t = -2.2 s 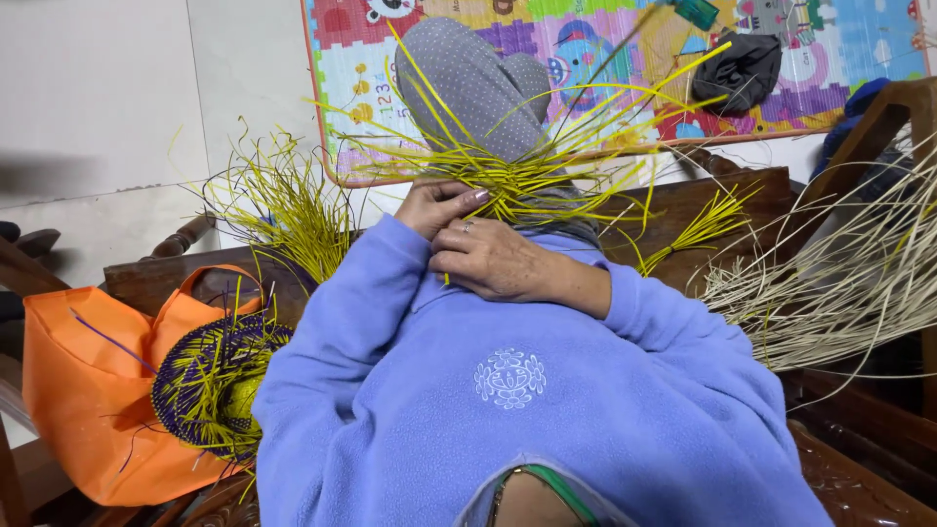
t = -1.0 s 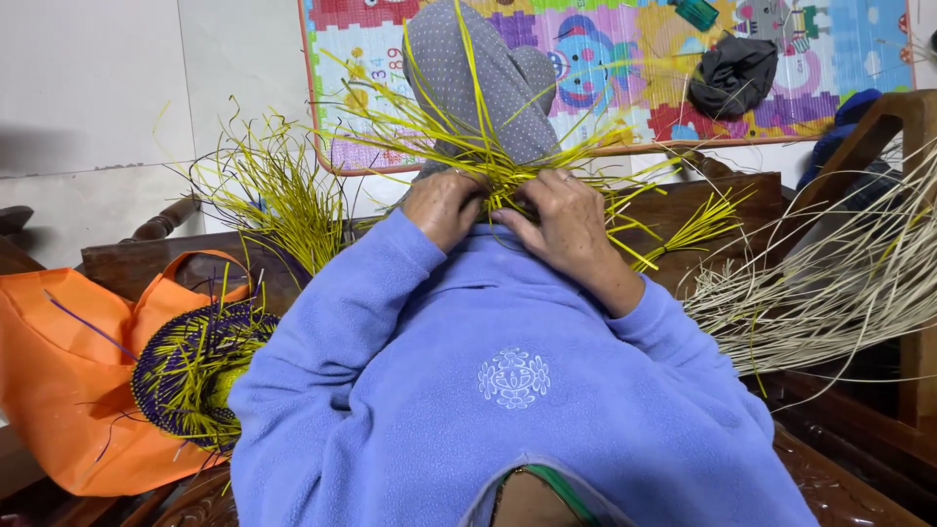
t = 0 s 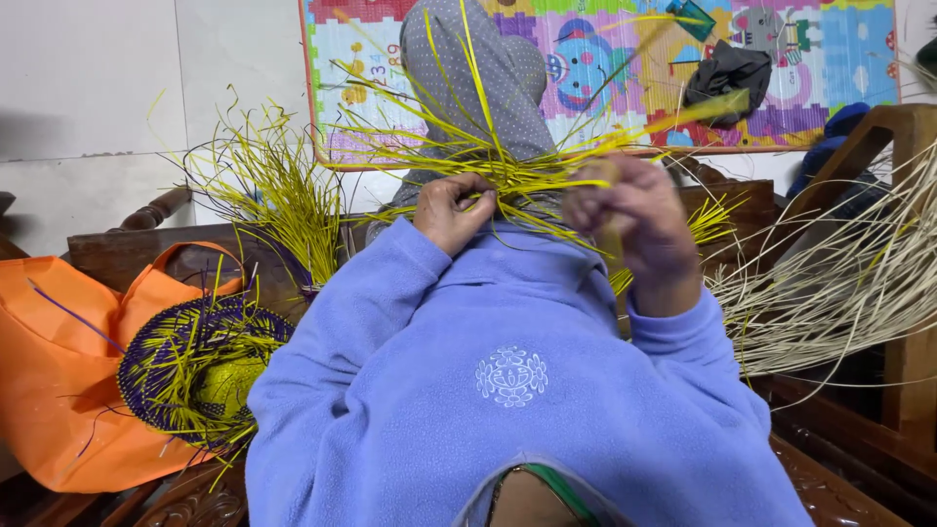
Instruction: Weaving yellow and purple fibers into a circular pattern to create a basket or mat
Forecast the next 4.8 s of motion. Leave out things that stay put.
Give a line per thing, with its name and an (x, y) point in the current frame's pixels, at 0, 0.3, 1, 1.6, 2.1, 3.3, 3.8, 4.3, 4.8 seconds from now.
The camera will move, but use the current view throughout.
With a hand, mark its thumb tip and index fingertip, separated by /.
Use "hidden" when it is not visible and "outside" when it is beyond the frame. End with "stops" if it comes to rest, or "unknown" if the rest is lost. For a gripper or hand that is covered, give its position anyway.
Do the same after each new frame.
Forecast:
yellow fiber weaving in progress: (505, 181) (506, 180) (489, 171) (490, 173) (488, 170) (490, 172) (484, 168) (495, 170) (505, 171)
left hand: (488, 199)/(490, 194) (485, 198)/(486, 194) (485, 197)/(484, 194) (484, 195)/(488, 186) (485, 196)/(485, 186) (484, 182)/(480, 176) (491, 181)/(482, 169) (486, 181)/(483, 170) (486, 188)/(476, 188)
right hand: (616, 183)/(598, 191) (594, 180)/(541, 185) (493, 189)/(492, 181) (505, 192)/(497, 193) (500, 184)/(498, 174) (514, 214)/(516, 217) (499, 184)/(491, 166) (514, 178)/(513, 166) (476, 236)/(455, 230)

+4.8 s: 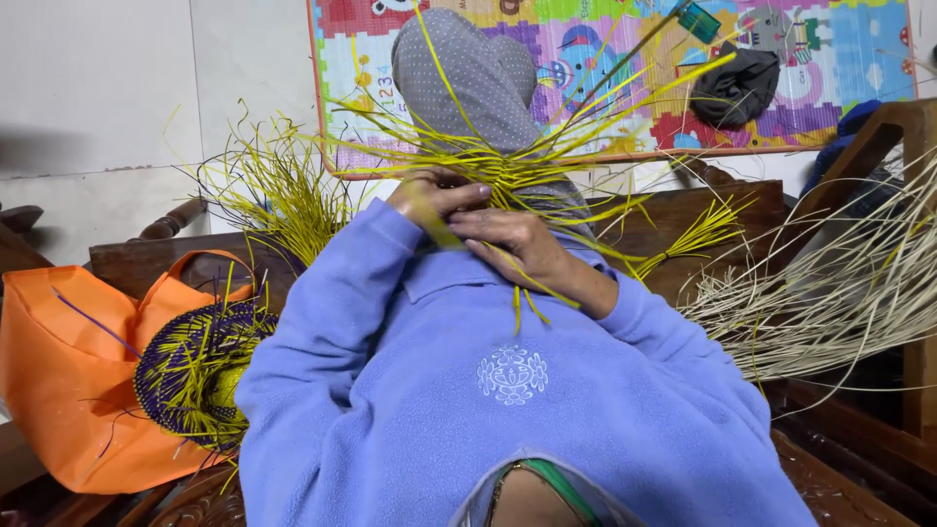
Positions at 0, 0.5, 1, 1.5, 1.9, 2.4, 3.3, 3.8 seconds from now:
yellow fiber weaving in progress: (501, 177) (487, 175) (487, 172) (483, 169) (489, 174) stops
left hand: (483, 195)/(475, 195) (463, 181)/(474, 172) (474, 189)/(476, 185) (467, 186)/(481, 183) (480, 195)/(486, 192) (488, 191)/(488, 186) (479, 188)/(475, 183) (478, 189)/(473, 190)
right hand: (472, 241)/(451, 235) (496, 184)/(493, 173) (496, 187)/(491, 183) (490, 183)/(487, 179) (496, 192)/(492, 192) (494, 177)/(486, 174) (503, 193)/(494, 193) (492, 212)/(492, 208)

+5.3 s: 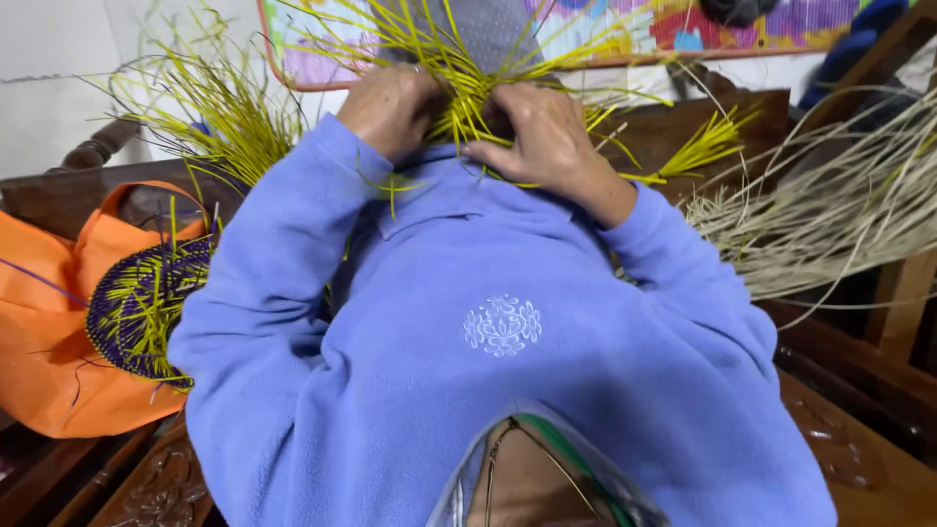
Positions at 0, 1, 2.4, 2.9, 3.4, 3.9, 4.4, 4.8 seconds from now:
left hand: (420, 110)/(435, 101) (463, 398)/(518, 337) (445, 127)/(431, 120) (431, 122)/(446, 105) (397, 114)/(411, 109) (446, 118)/(443, 111) (448, 133)/(449, 128) (449, 129)/(452, 125)
right hand: (470, 147)/(500, 116) (487, 139)/(507, 135) (486, 155)/(500, 144) (474, 141)/(482, 137) (477, 133)/(484, 131) (477, 136)/(482, 135) (525, 97)/(515, 120) (480, 132)/(466, 98)

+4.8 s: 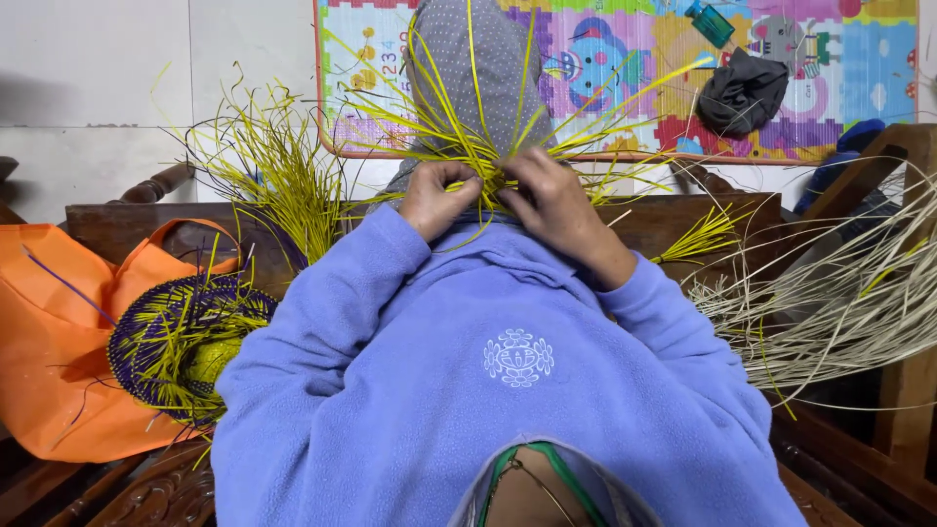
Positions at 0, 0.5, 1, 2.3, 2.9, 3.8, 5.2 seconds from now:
yellow fiber weaving in progress: (490, 176) (489, 172) (484, 165) (484, 172) (489, 173) (483, 170) (469, 147)
left hand: (476, 187)/(478, 184) (474, 188)/(477, 183) (478, 191)/(482, 185) (479, 184)/(481, 184) (481, 185)/(479, 185) (481, 175)/(471, 187) (473, 168)/(452, 161)
right hand: (505, 193)/(495, 164) (493, 189)/(501, 177) (489, 183)/(488, 174) (494, 199)/(494, 192) (500, 195)/(499, 187) (505, 170)/(510, 176) (474, 209)/(485, 111)

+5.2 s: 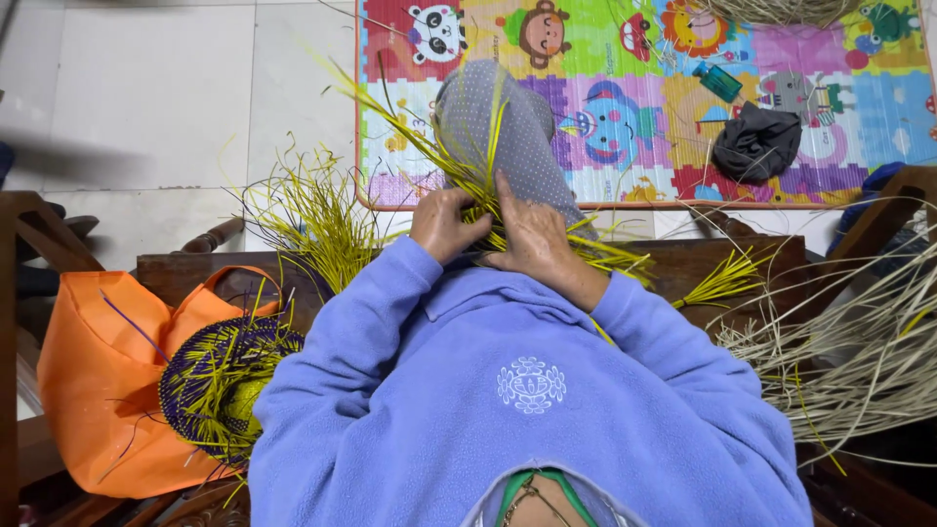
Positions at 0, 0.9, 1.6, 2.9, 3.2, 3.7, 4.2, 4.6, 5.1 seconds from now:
yellow fiber weaving in progress: (486, 202) (463, 217) (483, 234) (577, 231) (615, 235) stops
small tied bundle of yellow fibers: (691, 297) (691, 297) (691, 297) (691, 297) (694, 296) outside outside outside (921, 205)
left hand: (490, 220)/(471, 214) (439, 193)/(440, 219) (477, 193)/(496, 189) (460, 273)/(472, 186) (482, 258)/(480, 163) (491, 192)/(483, 128) (565, 233)/(582, 204) (613, 245)/(625, 246) (611, 275)/(622, 260)
right hand: (491, 257)/(501, 171) (507, 212)/(501, 209) (520, 216)/(517, 215) (663, 297)/(683, 326) (656, 300)/(662, 299) (870, 254)/(831, 262) outside outside (922, 137)/(877, 155)

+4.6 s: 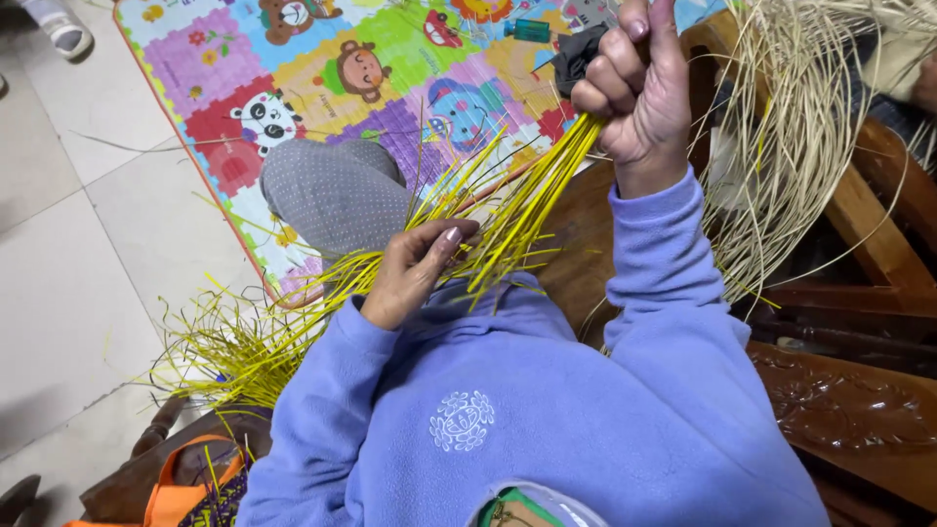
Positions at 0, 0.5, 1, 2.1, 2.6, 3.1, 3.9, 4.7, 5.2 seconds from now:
small tied bundle of yellow fibers: (593, 124) (560, 128) (592, 120) (580, 122) (576, 121) (575, 118) (582, 107) (602, 80) (711, 94)
left hand: (455, 236)/(472, 228) (475, 260)/(481, 240) (444, 255)/(454, 249) (464, 255)/(458, 251) (464, 263)/(461, 258) (450, 258)/(454, 255) (452, 250)/(456, 238) (448, 264)/(446, 263) (310, 274)/(307, 271)
right hand: (669, 5)/(646, 37) (623, 22)/(602, 53) (666, 25)/(654, 48) (624, 36)/(608, 66) (625, 39)/(606, 64) (623, 43)/(602, 67) (640, 26)/(621, 54) (627, 14)/(599, 46) outside/(713, 3)

